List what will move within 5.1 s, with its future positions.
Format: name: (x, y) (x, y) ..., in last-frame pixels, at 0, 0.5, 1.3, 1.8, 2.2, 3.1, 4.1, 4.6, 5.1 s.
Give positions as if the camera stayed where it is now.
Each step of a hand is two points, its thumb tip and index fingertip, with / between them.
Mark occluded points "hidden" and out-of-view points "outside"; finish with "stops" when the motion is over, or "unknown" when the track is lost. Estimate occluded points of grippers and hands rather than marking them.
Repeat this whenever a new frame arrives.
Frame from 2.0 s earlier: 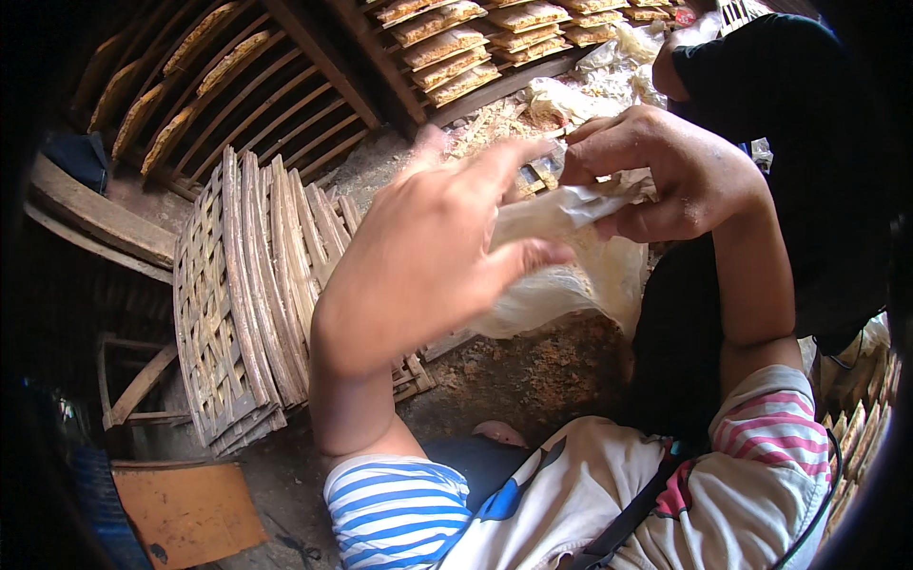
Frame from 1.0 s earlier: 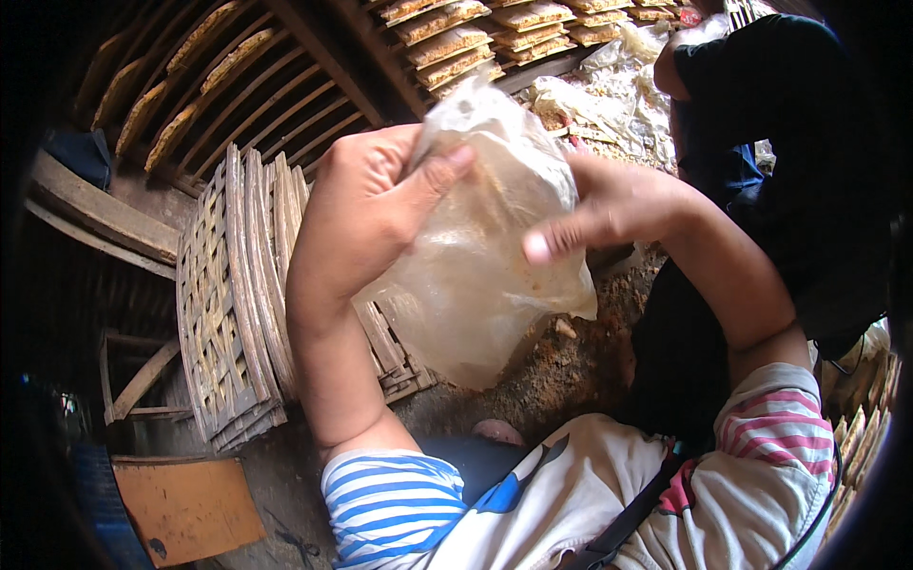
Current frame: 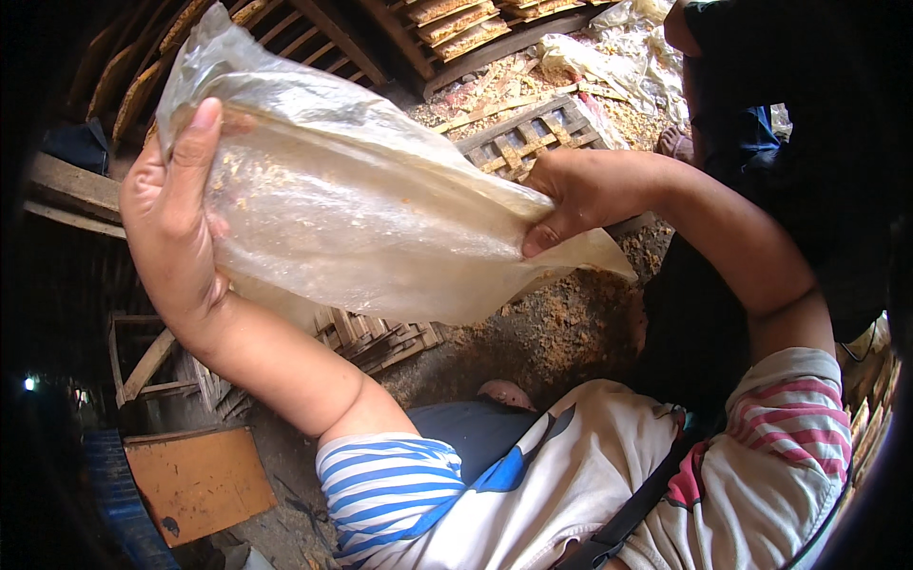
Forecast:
translucent plastic sheet: (371, 214) (360, 245) (420, 266) (561, 190) (603, 177) (499, 185) (467, 193) (445, 190) (410, 182)
left hand: (206, 103)/(222, 96) (116, 213)/(126, 200) (141, 326)/(151, 317) (579, 263)/(494, 104) (585, 143)/(582, 119) (461, 102)/(445, 76) (390, 86)/(371, 53) (325, 80)/(309, 54) (287, 87)/(274, 66)
right hand: (529, 258)/(531, 225) (582, 260)/(576, 226) (638, 191)/(621, 167) (634, 86)/(614, 76) (643, 109)/(576, 75) (529, 212)/(516, 178) (527, 230)/(507, 199) (535, 243)/(528, 200) (542, 240)/(527, 214)

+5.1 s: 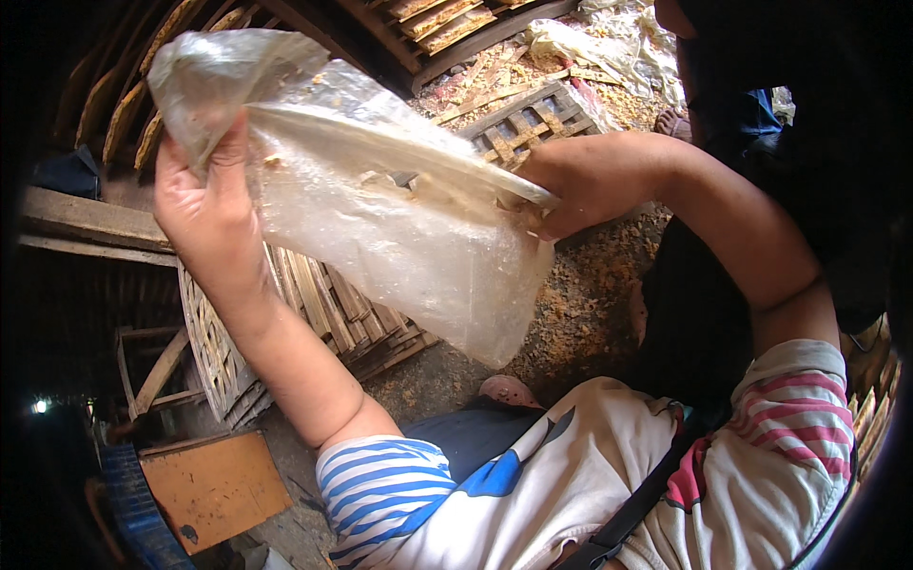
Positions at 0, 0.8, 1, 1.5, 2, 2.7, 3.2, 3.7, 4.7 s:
translucent plastic sheet: (378, 199) (378, 166) (378, 159) (456, 207) (406, 180) (373, 184) (350, 231) (435, 137) (488, 120)
left hand: (241, 118)/(228, 97) (151, 158)/(153, 140) (143, 168)/(118, 167) (458, 92)/(445, 98) (294, 56)/(304, 80) (173, 96)/(184, 98) (93, 208)/(105, 203) (241, 134)/(232, 130) (340, 124)/(337, 113)
right hand: (526, 245)/(512, 216) (530, 106)/(516, 83) (523, 51)/(513, 45) (479, 129)/(468, 115) (568, 275)/(560, 264) (518, 249)/(519, 239) (560, 224)/(569, 208) (612, 6)/(595, 9) (576, 16)/(560, 1)

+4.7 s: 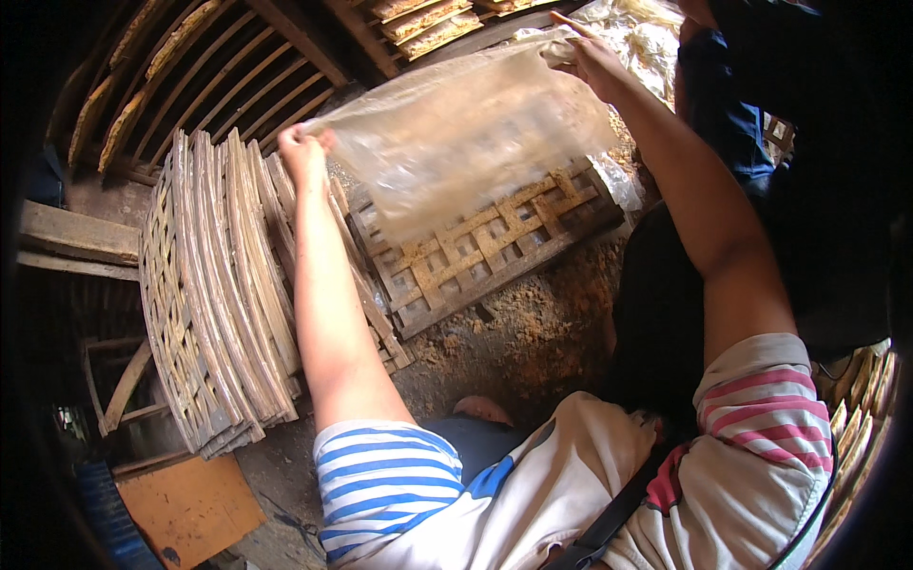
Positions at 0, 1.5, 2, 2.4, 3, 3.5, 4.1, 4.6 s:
translucent plastic sheet: (456, 135) (468, 206) (475, 202) stops
woven bamboo tray: (174, 299) (174, 299) (174, 299) (168, 312) (57, 370) (59, 254) (516, 16) (358, 159)
left hand: (303, 138)/(299, 126) (423, 331)/(423, 304) (247, 173)/(241, 171) (204, 284)/(191, 298) (90, 397)/(87, 403) unknown
right hand: (565, 34)/(549, 16) (609, 185)/(589, 185) (549, 153)/(566, 155) (554, 149)/(554, 140) (553, 144)/(544, 139) (512, 31)/(460, 45) outside/(586, 22) (526, 113)/(520, 131)

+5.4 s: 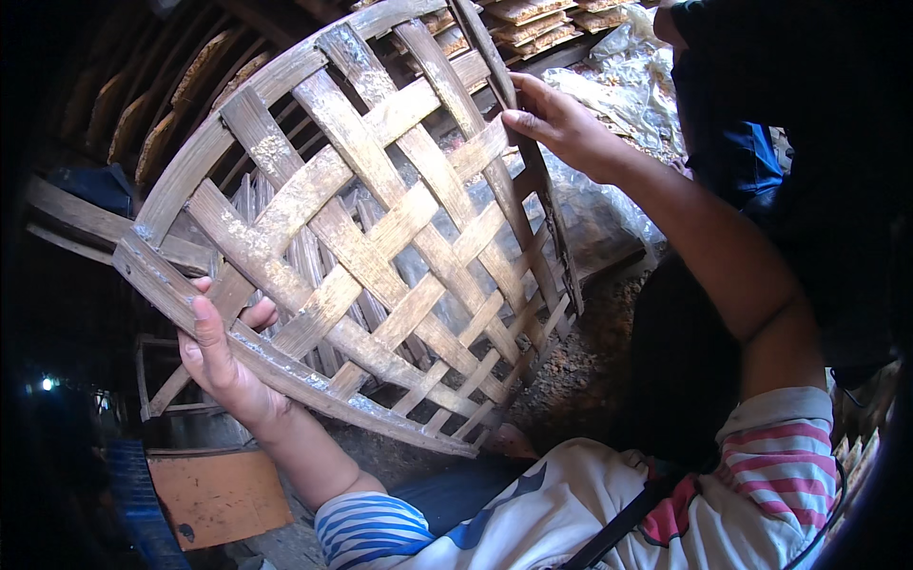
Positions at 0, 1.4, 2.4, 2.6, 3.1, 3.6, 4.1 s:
woven bamboo tray: (385, 242) (383, 286) (439, 238) (445, 207) (408, 205) (364, 252) (413, 208)
left hand: (188, 301)/(201, 283) (186, 275)/(199, 248) (145, 332)/(150, 301) (134, 352)/(137, 303) (144, 334)/(149, 304) (154, 334)/(157, 319) (165, 335)/(169, 316)
right hand: (502, 113)/(494, 84) (567, 164)/(561, 142) (541, 209)/(528, 189) (534, 188)/(536, 196) (525, 217)/(517, 194) (559, 211)/(558, 202) (519, 217)/(528, 193)

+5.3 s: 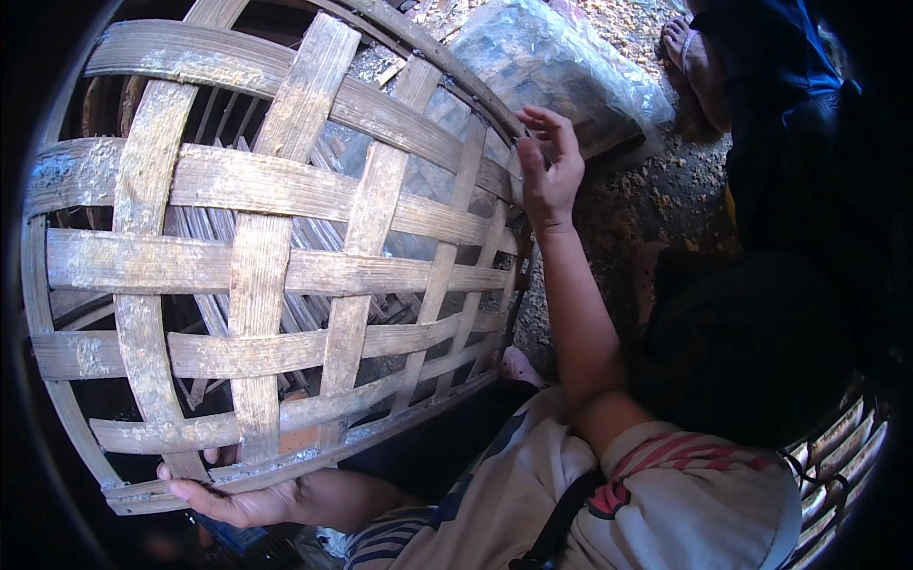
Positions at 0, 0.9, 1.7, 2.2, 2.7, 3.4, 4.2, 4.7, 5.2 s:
woven bamboo tray: (292, 249) (297, 247) (307, 250) (298, 239) (308, 236) (271, 247) (302, 263) (352, 187) (369, 198)
left hand: (184, 504)/(162, 459) (166, 478)/(156, 442) (170, 488)/(156, 456) (167, 499)/(149, 456) (176, 520)/(155, 484) (195, 513)/(178, 482) (123, 418)/(105, 357) (75, 249)/(100, 199) (80, 238)/(122, 178)
right hand: (520, 132)/(527, 114) (558, 164)/(548, 140) (540, 162)/(539, 169) (513, 147)/(526, 158) (528, 143)/(528, 149) (554, 141)/(544, 142) (531, 140)/(540, 120) (574, 125)/(544, 125) (548, 100)/(537, 102)

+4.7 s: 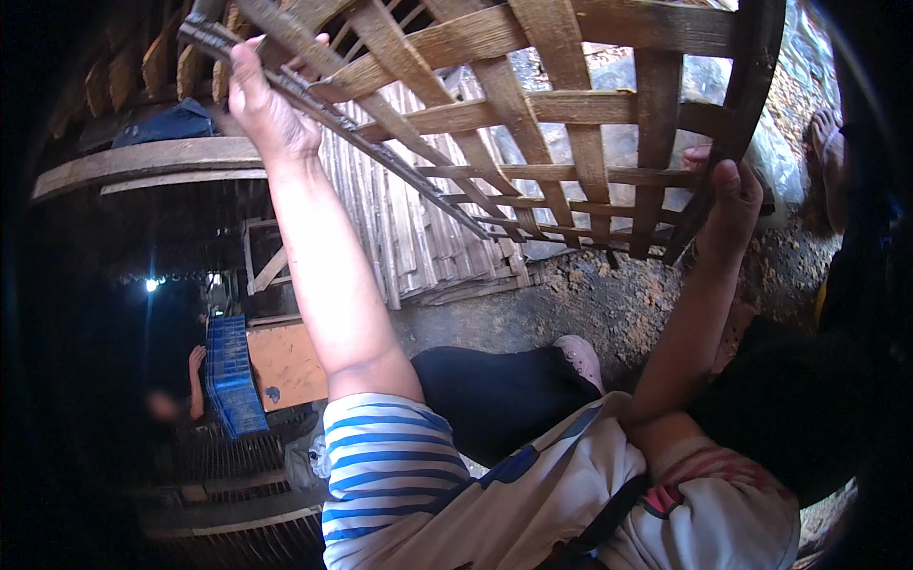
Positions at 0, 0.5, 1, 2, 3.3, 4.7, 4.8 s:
woven bamboo tray: (528, 114) (533, 135) (388, 108) (432, 96) (458, 194) (433, 121) (447, 121)
left hand: (232, 58)/(270, 36) (264, 30)/(320, 14) (185, 228)/(209, 190) (300, 216)/(290, 179) (298, 203)/(288, 171) (278, 207)/(281, 177) (280, 205)/(280, 174)
right hand: (722, 153)/(697, 146) (704, 130)/(692, 130) (519, 193)/(507, 153) (473, 230)/(460, 209) (796, 220)/(757, 169) (564, 207)/(562, 181) (509, 222)/(521, 189)

